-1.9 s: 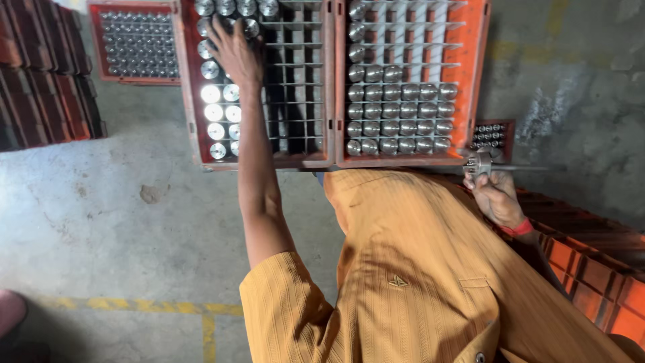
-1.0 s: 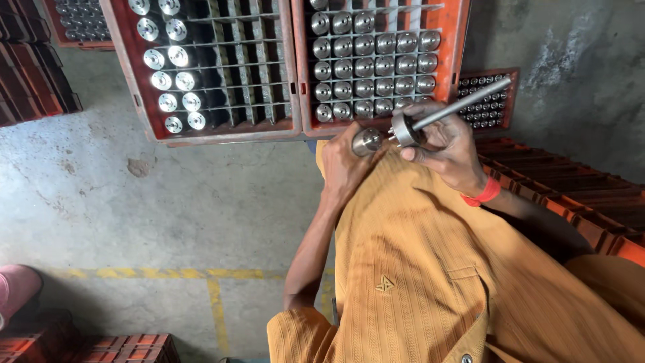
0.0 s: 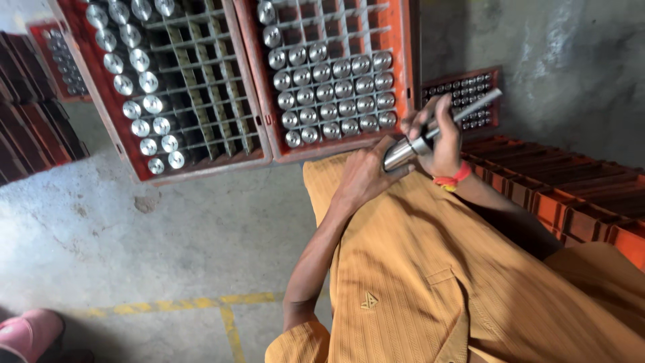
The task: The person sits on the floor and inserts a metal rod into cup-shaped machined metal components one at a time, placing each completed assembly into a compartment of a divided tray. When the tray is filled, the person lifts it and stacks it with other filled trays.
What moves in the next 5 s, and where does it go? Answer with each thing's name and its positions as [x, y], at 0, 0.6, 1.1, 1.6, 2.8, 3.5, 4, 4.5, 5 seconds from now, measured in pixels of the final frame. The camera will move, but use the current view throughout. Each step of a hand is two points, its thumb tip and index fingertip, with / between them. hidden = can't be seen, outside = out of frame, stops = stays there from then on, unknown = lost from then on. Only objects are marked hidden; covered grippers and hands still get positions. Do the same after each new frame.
metal pin gauge with rod handle: [446, 124] [465, 122] [444, 154] [461, 190] [449, 113] [471, 145] [454, 167] [438, 159] [395, 129]
machined steel cylinder: [399, 154] [339, 48] stops
machined steel cylinder: [142, 9] [142, 9] [142, 9] [167, 90] [367, 147] [359, 44] stops
machined steel cylinder: [165, 5] [165, 5] [165, 5] [165, 5] [165, 5] [165, 5] [171, 4] [259, 132] [354, 167]
left hand: [410, 168]/[395, 142] [311, 68]/[320, 41] [174, 25]/outside [177, 92]/[151, 78] [387, 157]/[370, 131] [270, 53]/[273, 42] [194, 3]/[163, 4] [275, 123]/[273, 124] [372, 169]/[357, 159]
right hand: [449, 95]/[426, 118] [467, 98]/[453, 105] [444, 129]/[432, 137] [462, 167]/[453, 173] [447, 87]/[432, 99] [475, 121]/[461, 127] [461, 144]/[449, 147] [436, 140]/[423, 146] [379, 110]/[371, 123]

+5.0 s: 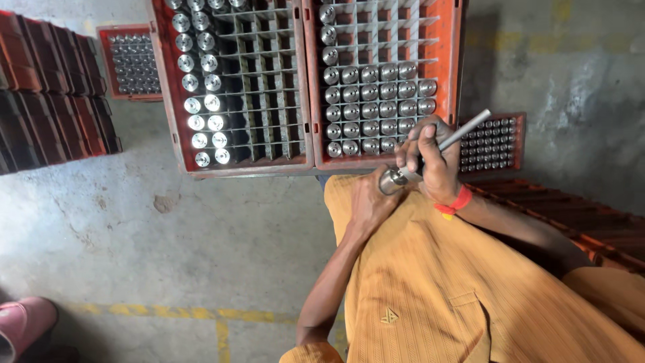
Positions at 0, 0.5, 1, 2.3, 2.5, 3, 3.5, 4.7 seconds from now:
metal pin gauge with rod handle: [441, 147] [469, 140] [537, 146] [475, 186] [446, 151] [450, 152] [499, 128] [470, 210]
machined steel cylinder: [393, 180] [424, 177] [423, 71] [428, 68] stops
machined steel cylinder: outside outside outside [268, 86] [354, 150] [405, 178] [351, 83] [349, 55]
machined steel cylinder: outside outside outside outside outside outside outside [210, 15]
left hand: [408, 186]/[394, 176] [433, 191]/[423, 169] [398, 79]/[408, 52] [287, 89]/[262, 71] [374, 150]/[365, 148] [419, 189]/[411, 174] [355, 101]/[339, 71] [223, 25]/[188, 9]
right hand: [428, 127]/[417, 140] [456, 123]/[444, 135] [544, 124]/[530, 127] [473, 164]/[463, 171] [437, 134]/[430, 146] [436, 135]/[425, 144] [504, 100]/[487, 109] [475, 187]/[464, 190]

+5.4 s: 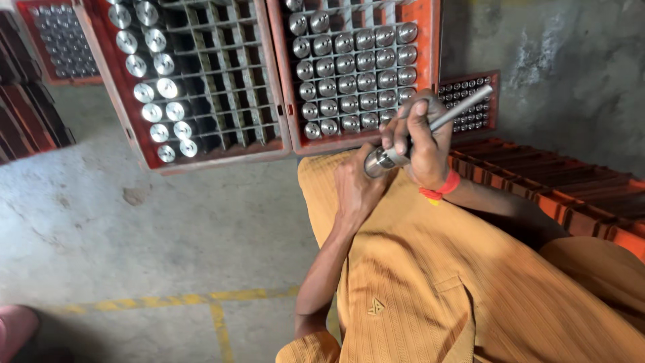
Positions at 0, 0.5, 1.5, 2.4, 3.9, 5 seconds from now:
metal pin gauge with rod handle: [435, 125] [444, 121] [488, 121] [419, 148] [524, 101] [429, 132]
machined steel cylinder: [379, 162] [396, 156] [341, 19] stops
machined steel cylinder: [166, 153] [166, 153] [166, 153] [167, 161] [343, 74] [362, 16]
left hand: [397, 167]/[382, 151] [409, 166]/[401, 147] [320, 70]/[333, 37] [182, 180]/[155, 167] [357, 76]/[327, 53] [169, 144]/[154, 143]
right hand: [420, 103]/[406, 116] [432, 102]/[419, 112] [496, 96]/[481, 101] [412, 128]/[402, 137] [528, 75]/[512, 81] [419, 109]/[411, 119]

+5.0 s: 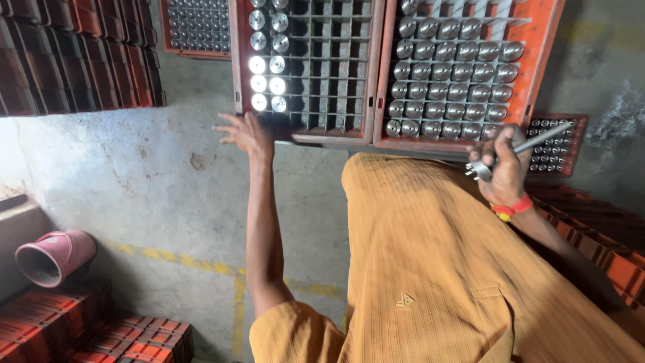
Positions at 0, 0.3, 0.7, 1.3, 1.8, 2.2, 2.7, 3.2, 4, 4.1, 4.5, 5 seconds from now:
metal pin gauge with rod handle: [512, 152] [493, 156] [512, 168] [539, 143] [606, 138] [598, 155] [559, 170] [494, 160] [529, 153] [532, 163] [623, 142] [590, 175]
machined steel cylinder: [274, 121] [273, 119] [248, 136] [472, 172] [461, 135] [482, 31] [493, 28] stops
machined steel cylinder: [279, 104] [279, 104] [279, 104] [279, 104] [279, 104] [279, 104] [279, 104] [278, 105] [469, 174] [473, 178] [459, 124] [511, 34]
left hand: [254, 117]/[242, 113] [260, 115]/[247, 108] [248, 145]/[230, 133] [483, 187]/[472, 165] [474, 141]/[451, 118] [452, 46]/[498, 15] [314, 115]/[321, 98] [287, 114]/[270, 106] [479, 186]/[467, 167] [483, 188]/[473, 171] [464, 130]/[451, 99] [453, 59]/[477, 27]
right hand: [507, 127]/[495, 137] [491, 132]/[478, 141] [508, 145]/[496, 153] [531, 118]/[514, 129] [619, 112]/[595, 115] [612, 129]/[591, 134] [568, 142]/[550, 149] [490, 139]/[478, 147] [522, 127]/[504, 137] [523, 141]/[505, 148] [634, 114]/[607, 118] [604, 152]/[581, 155]

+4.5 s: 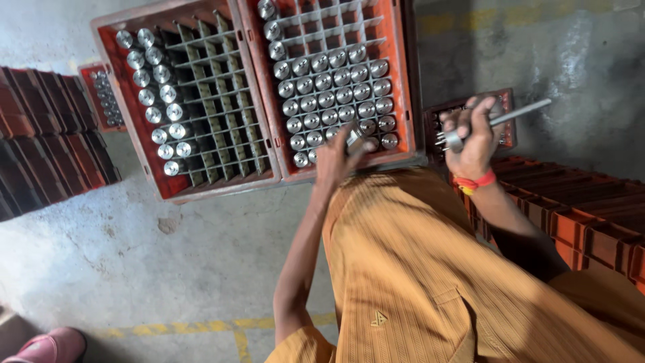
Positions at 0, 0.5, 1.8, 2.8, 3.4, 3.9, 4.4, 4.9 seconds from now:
metal pin gauge with rod handle: [489, 125] [483, 157] [416, 157] [430, 154] [512, 121] [429, 126] [378, 94] [418, 85]
machined steel cylinder: [357, 141] [373, 53] stops
machined steel cylinder: [171, 167] [171, 167] [217, 203] [390, 181] [325, 108] [295, 48] stops
left hand: [370, 143]/[351, 118] [340, 84]/[344, 55] [231, 181]/[223, 185] [406, 187]/[396, 170] [344, 109]/[317, 88] [291, 84]/[285, 55] [275, 187]/[270, 181] [264, 194]/[260, 189]
right hand: [487, 99]/[470, 107] [486, 135]/[471, 141] [404, 138]/[402, 147] [414, 138]/[405, 147] [522, 92]/[504, 98] [416, 109]/[411, 116] [377, 70]/[379, 76] [426, 58]/[417, 40]

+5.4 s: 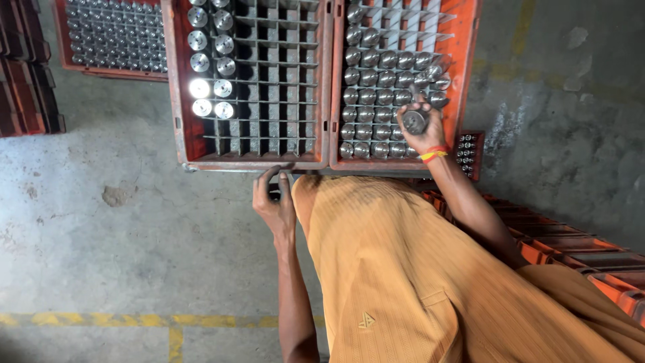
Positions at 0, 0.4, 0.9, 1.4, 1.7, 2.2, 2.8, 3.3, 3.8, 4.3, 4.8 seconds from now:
metal pin gauge with rod handle: [415, 116] [417, 105] [530, 98] [464, 148] [449, 161] [415, 164] [454, 170] [485, 166] [516, 160] [481, 166] [441, 166]
machined steel cylinder: [202, 107] [202, 107] [202, 107] [202, 107] [200, 108] [325, 161] [413, 188] [438, 178] [368, 82] [389, 38] [389, 38]
left hand: [281, 174]/[277, 168] [292, 182]/[288, 176] [327, 185]/[323, 181] [213, 130]/[194, 104] [199, 114]/[183, 96] [345, 155]/[335, 163] [422, 195]/[413, 179] [443, 190]/[436, 171] [363, 80]/[360, 66] [350, 66]/[346, 34] [233, 122]/[194, 106]
right hand: [423, 100]/[410, 84] [423, 84]/[427, 85] [550, 66]/[558, 63] [446, 136]/[437, 137] [433, 148]/[423, 149] [397, 152]/[389, 151] [434, 159]/[423, 159] [475, 187]/[446, 149] [485, 166]/[494, 142] [461, 181]/[452, 155] [422, 179]/[417, 158]

